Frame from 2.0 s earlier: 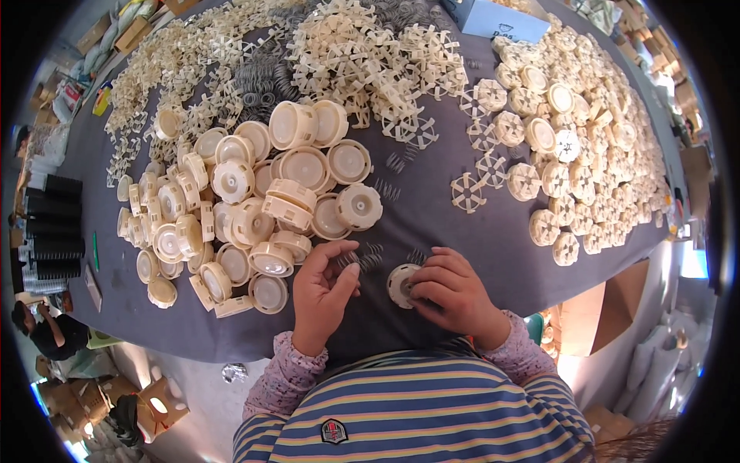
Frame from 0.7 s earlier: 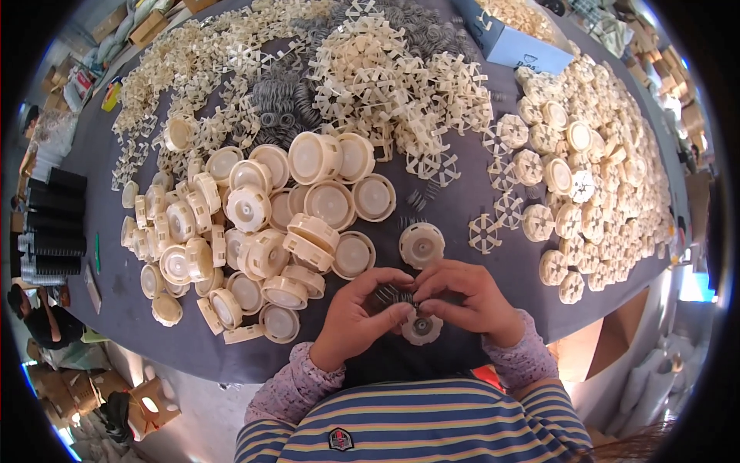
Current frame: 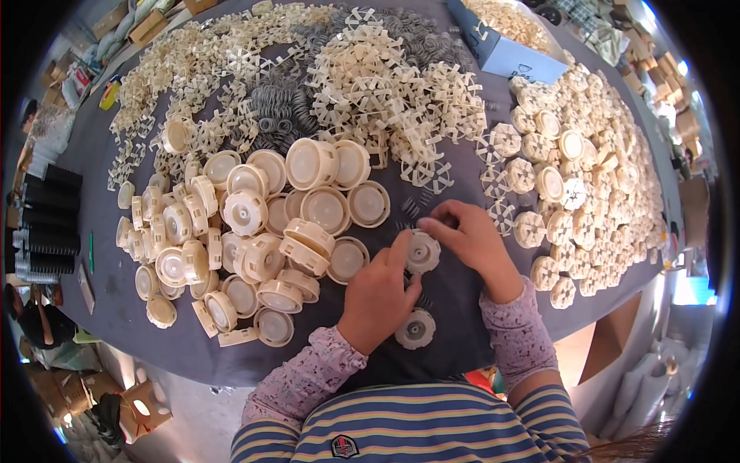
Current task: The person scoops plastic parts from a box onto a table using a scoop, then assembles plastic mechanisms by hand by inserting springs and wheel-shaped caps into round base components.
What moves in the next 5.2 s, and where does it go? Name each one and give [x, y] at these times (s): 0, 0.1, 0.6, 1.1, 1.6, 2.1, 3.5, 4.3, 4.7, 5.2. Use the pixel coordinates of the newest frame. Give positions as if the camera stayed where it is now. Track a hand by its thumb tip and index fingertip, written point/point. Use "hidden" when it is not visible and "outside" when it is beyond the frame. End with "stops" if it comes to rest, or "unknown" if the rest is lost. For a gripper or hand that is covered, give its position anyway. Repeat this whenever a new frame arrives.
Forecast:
round cream plastic base: [347, 259] [347, 259] [347, 259] [347, 259] [347, 259] [355, 267] [354, 335] stops
round cream plastic base: hidden hidden hidden hidden hidden hidden [399, 210] [454, 292] stops
small bunch of metal springs: [381, 292] [380, 291] [374, 285] [368, 340] [377, 309] hidden hidden hidden hidden hidden
small bunch of metal springs: hidden hidden [416, 203] [416, 203] [416, 203] [416, 203] [416, 203] [416, 203] [426, 196] [406, 266]
left hand: [416, 277]/[405, 238] [415, 285]/[404, 245] [400, 284]/[400, 270] [397, 351]/[396, 344] [401, 320]/[399, 298] [358, 287]/[359, 263] [379, 317]/[367, 263] [384, 307]/[381, 287] [364, 277]/[361, 256] [405, 284]/[405, 255]
right hand: [428, 220]/[437, 221] [416, 227]/[426, 223] [445, 247]/[439, 220] [470, 321]/[475, 316] outside outside [385, 298]/[383, 286] [459, 313]/[461, 301] [438, 214]/[442, 193] [423, 281]/[422, 257]

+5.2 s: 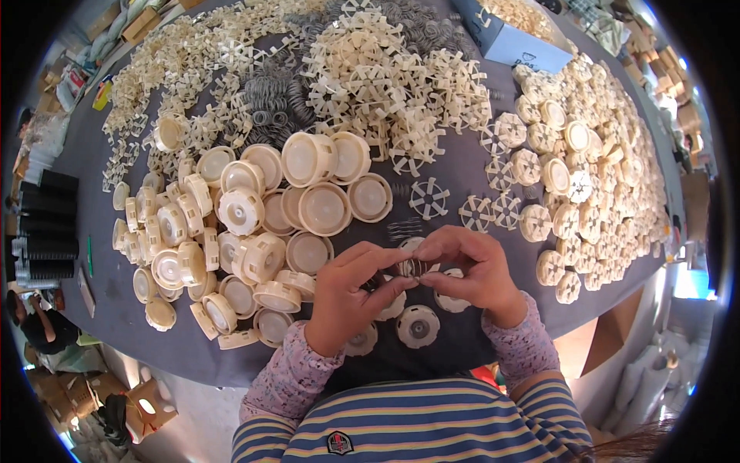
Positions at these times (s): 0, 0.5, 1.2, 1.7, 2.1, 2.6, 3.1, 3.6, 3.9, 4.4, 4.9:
round cream plastic base: [325, 208] [325, 208] [325, 208] [325, 208] [322, 208] [312, 327] [326, 354] [318, 348] [323, 336] stops
round cream plastic base: [369, 197] [369, 197] [369, 197] [369, 197] [368, 202] [394, 230] [448, 334] stops
wheel-shaped plastic cap: [429, 198] [429, 198] [429, 198] [429, 198] [429, 198] [429, 198] [429, 198] [429, 198] [429, 198] [425, 204] [341, 250]
small bunch of metal springs: [408, 267] [350, 282] [353, 289] [318, 332] hidden hidden hidden hidden hidden hidden hidden
left hand: [406, 282]/[406, 252] [344, 245]/[356, 235] [393, 284]/[394, 259] [352, 322]/[346, 306] [335, 228]/[303, 195] [304, 345]/[312, 327] [344, 376]/[337, 351] [333, 367]/[312, 340] [343, 354]/[319, 325] [337, 354]/[325, 342] [332, 335]/[328, 326]
right hand: [425, 279]/[424, 254] [458, 276]/[456, 258] [428, 308]/[420, 294] [431, 242]/[428, 232] [380, 205]/[380, 197] [413, 248]/[414, 234] [458, 377]/[457, 371] [462, 330]/[466, 327] [415, 227]/[422, 217] [434, 229]/[432, 209] [377, 347]/[365, 334]

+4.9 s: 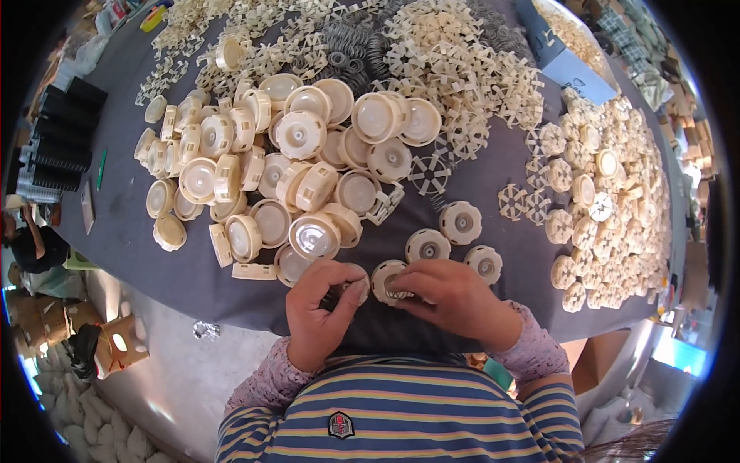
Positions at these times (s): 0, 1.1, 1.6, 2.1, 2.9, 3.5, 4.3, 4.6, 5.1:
round cream plastic base: [467, 316] [467, 316] [467, 316] [467, 316] [467, 316] [481, 317] [482, 318] [482, 317] [560, 229]
wheel-shaped plastic cap: [385, 204] [385, 204] [385, 204] [506, 250] [503, 309] [500, 311] [488, 323] [480, 317] [559, 226]
left hand: [360, 285]/[360, 273] [356, 306]/[340, 275] [348, 303]/[335, 280] [278, 444]/[292, 440] [432, 351]/[440, 309] [469, 328]/[474, 295] [475, 322]/[474, 298] [472, 326]/[476, 294] [431, 319]/[425, 264]
right hand: [402, 307]/[395, 289] [365, 299]/[351, 275] [371, 267]/[365, 246] [523, 254]/[524, 234] [501, 333]/[520, 297] [492, 337]/[507, 303] [488, 344]/[505, 307] [475, 343]/[488, 308] [550, 243]/[562, 227]

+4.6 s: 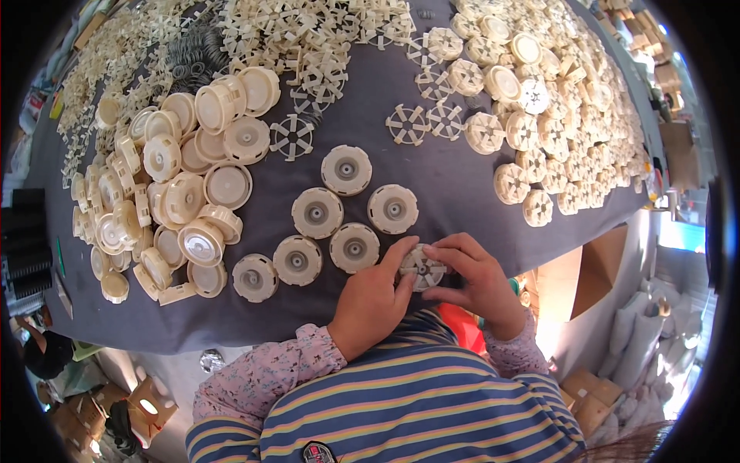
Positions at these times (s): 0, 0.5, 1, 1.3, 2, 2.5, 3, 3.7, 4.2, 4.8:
round cream plastic base: [354, 248] [354, 248] [364, 252] [373, 253] [386, 274] [398, 274] hidden hidden hidden hidden
round cream plastic base: [392, 208] [392, 208] [392, 208] [392, 208] [392, 208] [392, 208] [399, 206] [398, 255] stops
round cream plastic base: [422, 266] [485, 137] [479, 134] stops
wheel-shaped plastic cap: [423, 266] [484, 135] stops
wheel-shaped plastic cap: [407, 124] [407, 124] [462, 229] [460, 236] [391, 275] [398, 274] hidden hidden hidden hidden
wheel-shaped plastic cap: [445, 120] [445, 120] [445, 120] [445, 120] [445, 120] [445, 120] [437, 122] [465, 224] [410, 255] [402, 257]
left hand: [415, 280]/[408, 242] [361, 285]/[330, 230] [372, 286]/[349, 228] [381, 290]/[360, 229] [382, 293]/[368, 253] [385, 293]/[375, 250] [414, 241]/[391, 187] [396, 285]/[386, 228] [405, 284]/[382, 231] [393, 270]/[388, 231]
right hand: [427, 297]/[426, 253] [479, 157]/[486, 134] [461, 219]/[467, 219] [458, 255]/[463, 210] [406, 302]/[407, 252] [408, 290]/[412, 251] [433, 143]/[436, 127] [460, 245]/[475, 200] [425, 284]/[415, 238] [405, 289]/[412, 244]

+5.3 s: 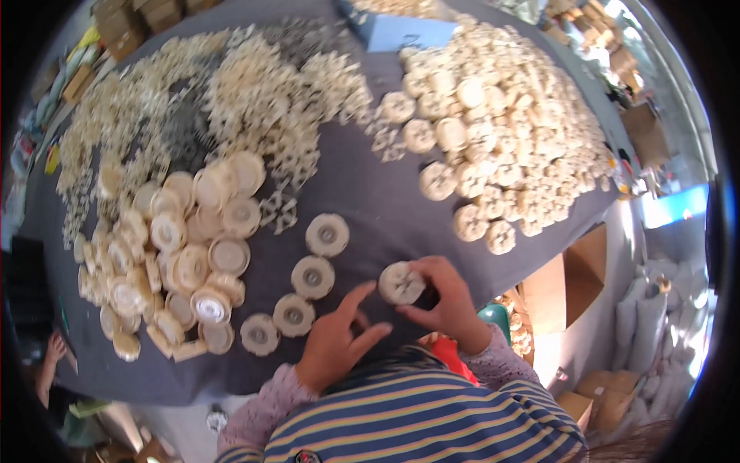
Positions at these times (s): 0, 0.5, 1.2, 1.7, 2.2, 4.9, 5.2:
round cream plastic base: [312, 278] [317, 280] [359, 298] [361, 299] [361, 298] [422, 218] [427, 214]
wheel-shaped plastic cap: [388, 145] [388, 145] [379, 150] [375, 163] hidden [422, 216] [426, 213]
left hand: [380, 324]/[366, 283] [336, 300]/[313, 255] [378, 322]/[375, 281] [380, 326]/[383, 300] [374, 321]/[373, 304] [374, 323]/[366, 294] [383, 315]/[386, 299]
right hand: [407, 299]/[421, 259] [432, 165]/[436, 157] [389, 165]/[393, 154] [400, 152]/[388, 158] [383, 89]/[388, 91] [402, 247]/[405, 214] [323, 222]/[317, 200]

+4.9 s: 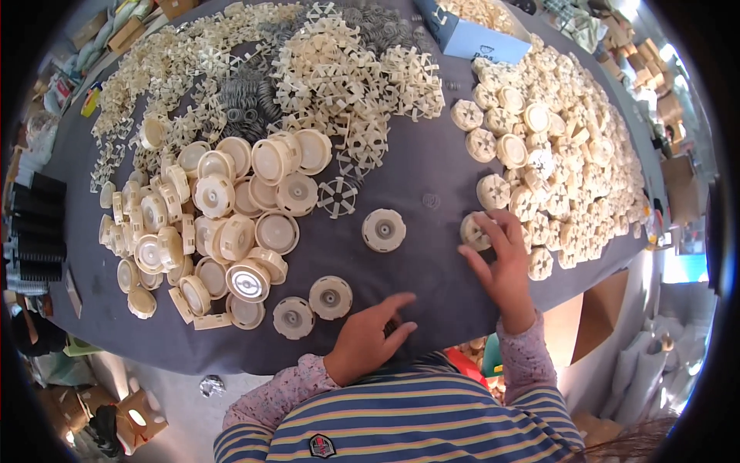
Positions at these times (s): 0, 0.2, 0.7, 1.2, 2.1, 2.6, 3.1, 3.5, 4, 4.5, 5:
round cream plastic base: [384, 230] [384, 230] [384, 230] [400, 264] [412, 300] [412, 298] [422, 249] stops
round cream plastic base: [331, 297] [331, 297] [331, 297] [331, 297] [331, 297] [331, 297] [362, 297] [384, 303] [383, 308] [386, 313] [382, 315]
wheel-shaped plastic cap: [338, 197] [338, 197] [422, 228] [448, 270] [416, 300] [414, 297] [422, 248] stops
wheel-shaped plastic cap: hidden hidden hidden hidden hidden hidden [375, 137] [368, 249] [366, 251] [409, 311] [387, 314]
wheel-shaped plastic cap: hidden hidden hidden hidden hidden hidden hidden [365, 254] [361, 234] stops
left hand: [411, 324]/[409, 293] [421, 317]/[426, 302] [414, 312]/[415, 287] [399, 290]/[388, 244] [411, 320]/[396, 284] [409, 318]/[401, 281] [364, 319]/[343, 274] [389, 329]/[378, 281] [388, 336]/[375, 286] [393, 348]/[375, 293] [383, 329]/[373, 293]
right hand: [454, 255]/[464, 224] [382, 215]/[380, 191] [431, 245]/[438, 233] [453, 295]/[457, 257] [420, 327]/[431, 287] [418, 319]/[428, 280] [367, 145]/[390, 127] [395, 279]/[380, 241] [378, 271]/[354, 233] [417, 328]/[406, 287] [406, 331]/[378, 300]

